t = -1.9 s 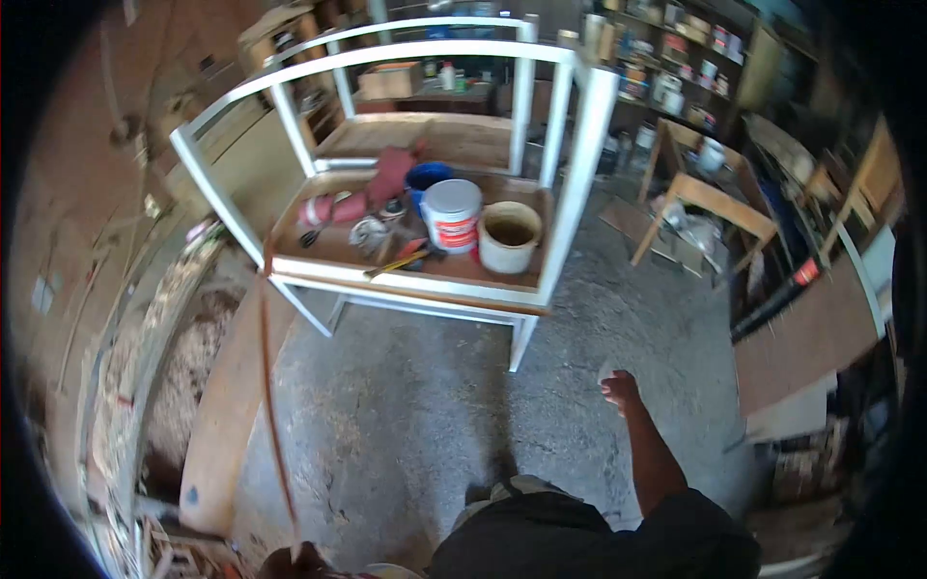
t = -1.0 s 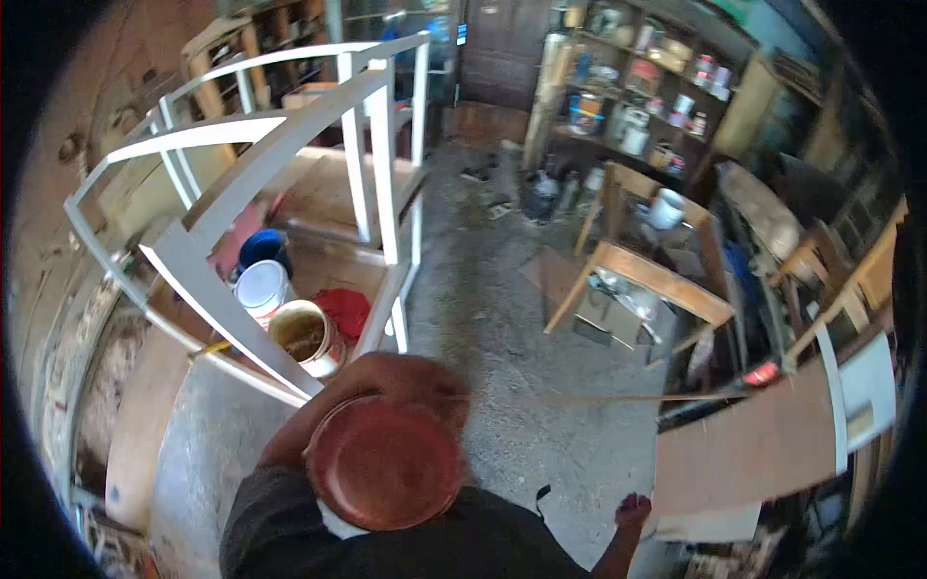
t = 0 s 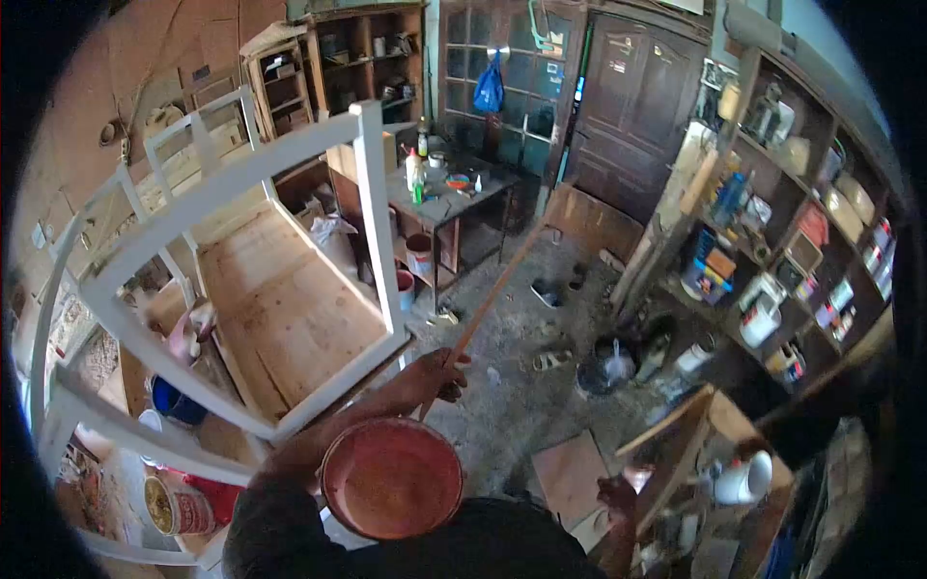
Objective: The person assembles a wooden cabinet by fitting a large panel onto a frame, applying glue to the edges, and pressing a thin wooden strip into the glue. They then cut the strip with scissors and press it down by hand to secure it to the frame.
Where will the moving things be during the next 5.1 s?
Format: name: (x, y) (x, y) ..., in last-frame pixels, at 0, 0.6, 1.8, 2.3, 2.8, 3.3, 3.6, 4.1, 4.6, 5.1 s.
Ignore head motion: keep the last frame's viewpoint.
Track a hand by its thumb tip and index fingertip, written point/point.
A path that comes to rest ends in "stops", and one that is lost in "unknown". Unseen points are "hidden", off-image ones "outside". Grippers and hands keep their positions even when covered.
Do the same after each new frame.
thin wooden strip: (495, 292) (500, 193) (505, 201) (481, 387) outside hidden hidden hidden hidden hidden
small red-lined bucket: (391, 478) (433, 296) (535, 205) (591, 304) (622, 410) outside outside hidden hidden hidden
small white glue bottle: (634, 479) hidden (464, 200) (490, 287) (523, 488) outside hidden hidden hidden hidden
left hand: (457, 368)/(465, 369) (446, 242)/(441, 253) (458, 210)/(451, 211) (495, 333)/(487, 338) (531, 488)/(521, 480) outside unknown
right hand: (601, 486)/(601, 488) (516, 246)/(517, 252) (462, 202)/(461, 202) (488, 279)/(479, 288) (533, 478)/(514, 482) outside unknown

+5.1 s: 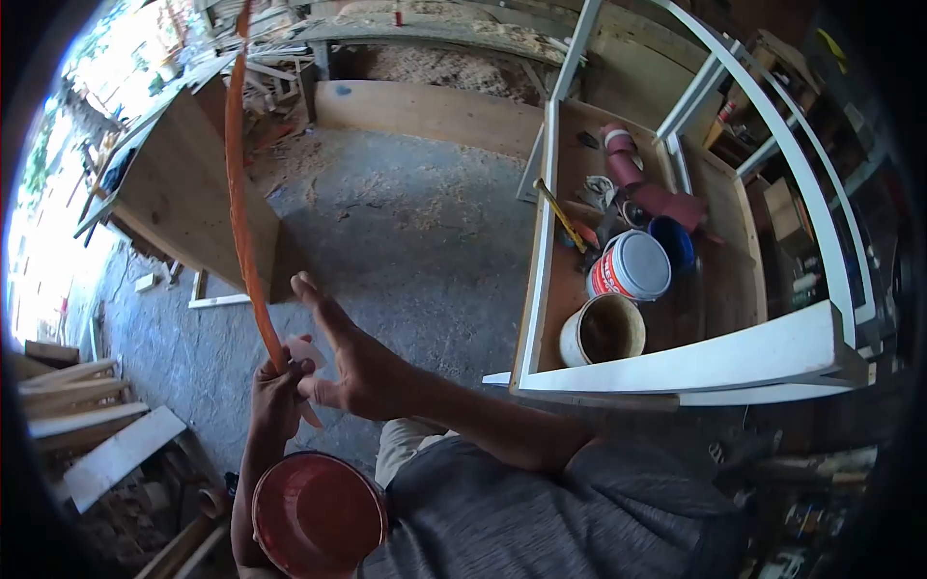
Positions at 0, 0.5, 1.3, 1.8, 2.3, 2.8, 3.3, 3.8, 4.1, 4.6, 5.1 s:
thin wooden strip: (237, 210) (255, 115) (334, 43) (401, 18) (421, 28) (443, 21) (431, 10) (380, 0) (343, 13) (311, 20) (313, 21)
small red-lined bucket: (319, 517) (204, 368) (288, 213) (334, 173) (382, 139) (428, 110) (406, 88) (338, 94) (306, 108) (286, 125) (291, 128)
small white glue bottle: (301, 355) (259, 226) (336, 131) (400, 79) (421, 82) (443, 59) (443, 42) (393, 36) (359, 41) (328, 50) (330, 53)
black-handled scissors: (589, 140) (589, 140) (589, 140) (589, 140) (600, 166) (595, 178) (550, 121) (418, 46) (384, 48) (357, 57) (357, 55)
left hand: (300, 360)/(301, 340) (256, 235)/(268, 222) (335, 133)/(342, 126) (405, 78)/(407, 77) (427, 79)/(426, 80) (442, 53)/(440, 58) (437, 35)/(438, 42) (384, 30)/(397, 36) (348, 36)/(364, 42) (319, 45)/(335, 49) (322, 48)/(336, 53)
right hand: (303, 366)/(301, 304) (246, 242)/(277, 191) (355, 129)/(365, 117) (577, 130)/(584, 128) (585, 157)/(592, 164) (601, 184)/(606, 184) (541, 119)/(539, 125) (410, 39)/(413, 56) (371, 41)/(380, 60) (340, 52)/(354, 72) (343, 51)/(358, 67)

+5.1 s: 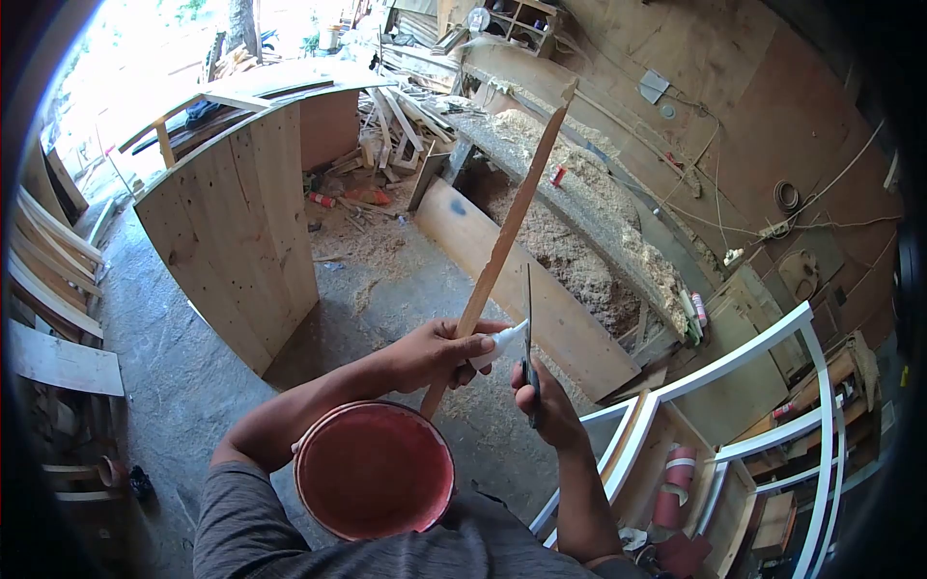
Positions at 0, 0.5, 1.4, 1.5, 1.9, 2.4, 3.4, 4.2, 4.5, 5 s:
thin wooden strip: (505, 239) (549, 251) (583, 238) (577, 249) (525, 243) (466, 227) (85, 249) (67, 237) (74, 231) (75, 229)
small red-lined bucket: (374, 472) (418, 466) (545, 466) (552, 466) (539, 470) (462, 474) (138, 370) (120, 280) stops
small white glue bottle: (498, 343) (546, 341) (589, 357) (587, 359) (557, 370) (496, 349) (212, 175) (181, 149) stops
black-handled scissors: (529, 355) (559, 357) hidden hidden hidden hidden hidden hidden hidden hidden
left hand: (493, 339)/(504, 335) (538, 337)/(546, 331) (584, 354)/(589, 351) (581, 359)/(587, 353) (547, 368)/(560, 360) (482, 348)/(489, 335) (112, 284)/(118, 283) (96, 252)/(100, 254) (98, 245)/(103, 247) (98, 244)/(104, 245)
right hand: (524, 392)/(518, 382) (561, 385)/(542, 389) (643, 492)/(645, 500) (648, 480)/(652, 484) (599, 385)/(598, 381) (514, 376)/(523, 353) (212, 177)/(214, 177) (179, 148)/(182, 149) stops

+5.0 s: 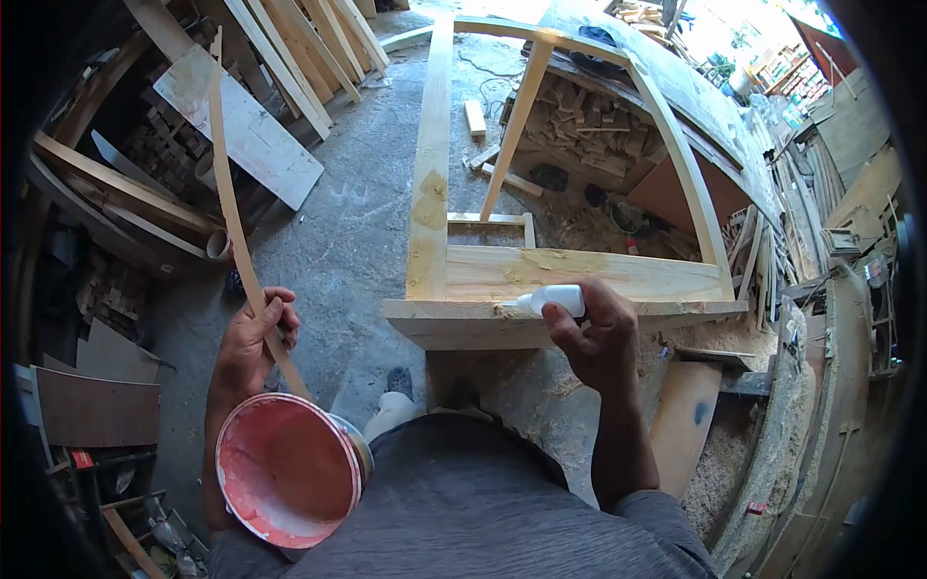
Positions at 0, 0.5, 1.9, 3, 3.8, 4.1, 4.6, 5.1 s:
thin wooden strip: (232, 217) (232, 213) (225, 205) (227, 195) (243, 139) (238, 125) (319, 113) (379, 108)
small red-lined bucket: (291, 470) (291, 467) (279, 451) (261, 440) (214, 399) (223, 396) (258, 388) (281, 413)
small white glue bottle: (553, 301) (563, 301) (562, 306) (567, 305) (275, 248) (265, 220) (337, 188) (365, 221)
left hand: (274, 299)/(289, 298) (274, 292)/(288, 292) (266, 278)/(280, 278) (264, 271)/(278, 271) (231, 226)/(279, 218) (251, 209)/(272, 208) (329, 188)/(335, 189) (353, 217)/(363, 215)
right hand: (548, 308)/(557, 294) (556, 307)/(564, 294) (559, 313)/(565, 301) (565, 311)/(571, 299) (274, 270)/(281, 262) (255, 249)/(272, 238) (243, 408)/(244, 401) (263, 414)/(263, 406)

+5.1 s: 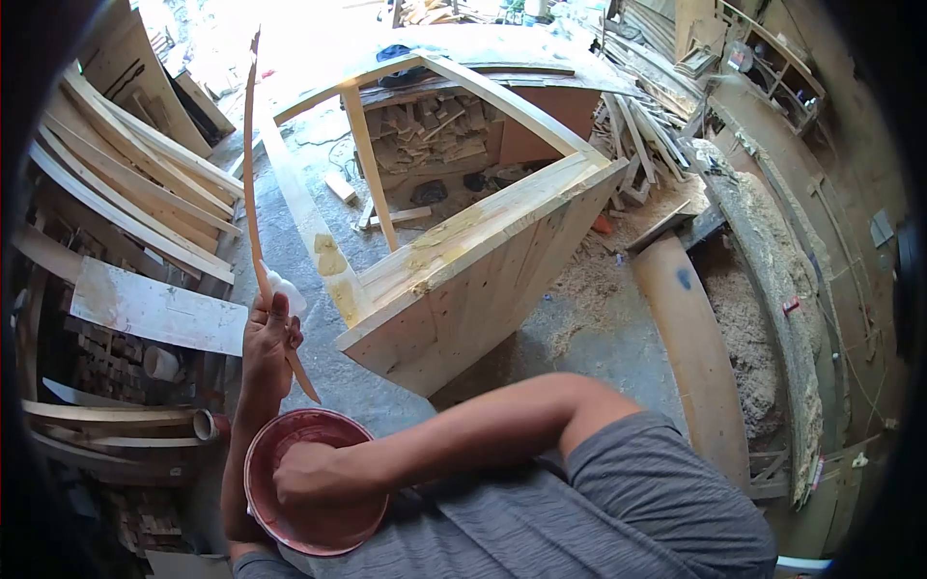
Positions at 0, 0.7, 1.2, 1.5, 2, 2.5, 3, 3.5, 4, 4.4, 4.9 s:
thin wooden strip: (251, 210) (236, 208) (236, 205) (237, 210) (231, 220) (224, 217) (224, 222) (201, 231) (228, 204) (257, 179) (292, 178)
small red-lined bucket: (316, 482) (362, 462) (296, 436) (281, 435) (274, 441) (272, 441) (267, 441) (255, 445) (265, 445) (265, 449) (312, 458)
small white glue bottle: (287, 295) (288, 274) (267, 256) (268, 261) (258, 270) (254, 273) (249, 276) (230, 297) (253, 294) (266, 284) (328, 277)
left hand: (277, 296)/(284, 293) (281, 274)/(287, 279) (261, 257)/(269, 263) (260, 261)/(270, 269) (250, 269)/(262, 275) (244, 272)/(255, 277) (239, 274)/(252, 278) (222, 300)/(233, 300) (242, 297)/(255, 291) (255, 295)/(268, 288) (292, 290)/(306, 291)
right hand: (307, 497)/(304, 492) (467, 282)/(459, 258) (480, 303)/(463, 256) (473, 303)/(450, 262) (478, 298)/(455, 263) (504, 277)/(477, 246) (514, 280)/(482, 248) (549, 296)/(564, 264) (506, 282)/(487, 252) (340, 301)/(350, 273) (345, 293)/(356, 275)

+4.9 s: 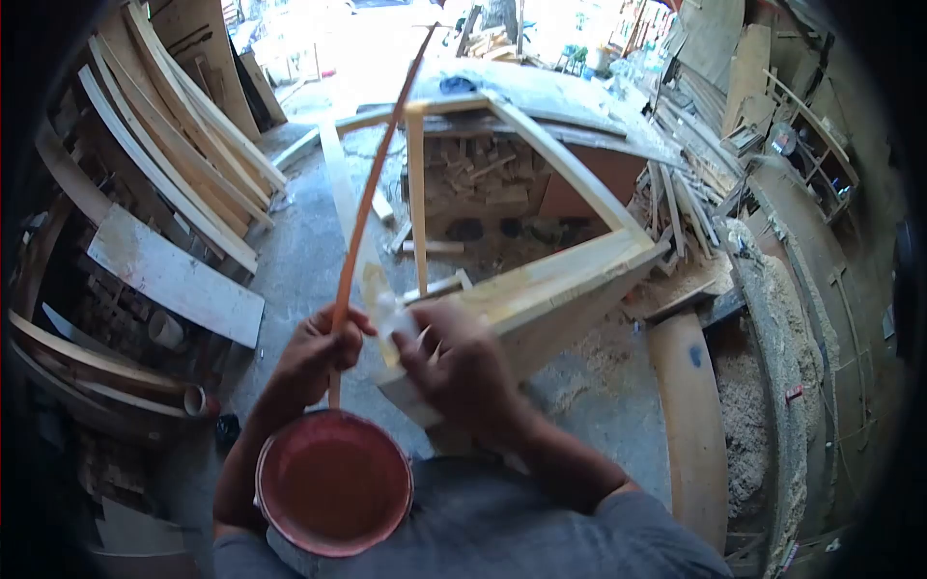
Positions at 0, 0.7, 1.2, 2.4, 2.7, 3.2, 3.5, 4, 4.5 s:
thin wooden strip: (365, 210) (307, 263) (293, 270) (292, 273) (292, 268) (288, 282) (280, 279) (223, 268) (291, 291)
small red-lined bucket: (335, 482) (378, 509) (377, 513) (359, 508) (354, 506) (334, 502) (302, 505) (286, 499) (287, 487)
small white glue bottle: (390, 320) (536, 324) (537, 321) (538, 328) (541, 330) (522, 313) (325, 337) (257, 316) (302, 312)
left hand: (347, 321)/(357, 323) (328, 329)/(341, 342) (319, 336)/(333, 347) (315, 333)/(329, 344) (314, 330)/(328, 341) (319, 338)/(326, 330) (297, 353)/(317, 336) (255, 324)/(258, 325) (298, 318)/(306, 316)
right hand: (405, 339)/(416, 323) (538, 327)/(542, 314) (537, 326)/(540, 314) (541, 332)/(543, 322) (541, 336)/(544, 324) (524, 327)/(520, 311) (327, 358)/(335, 336) (283, 514)/(276, 505) (312, 531)/(292, 522)

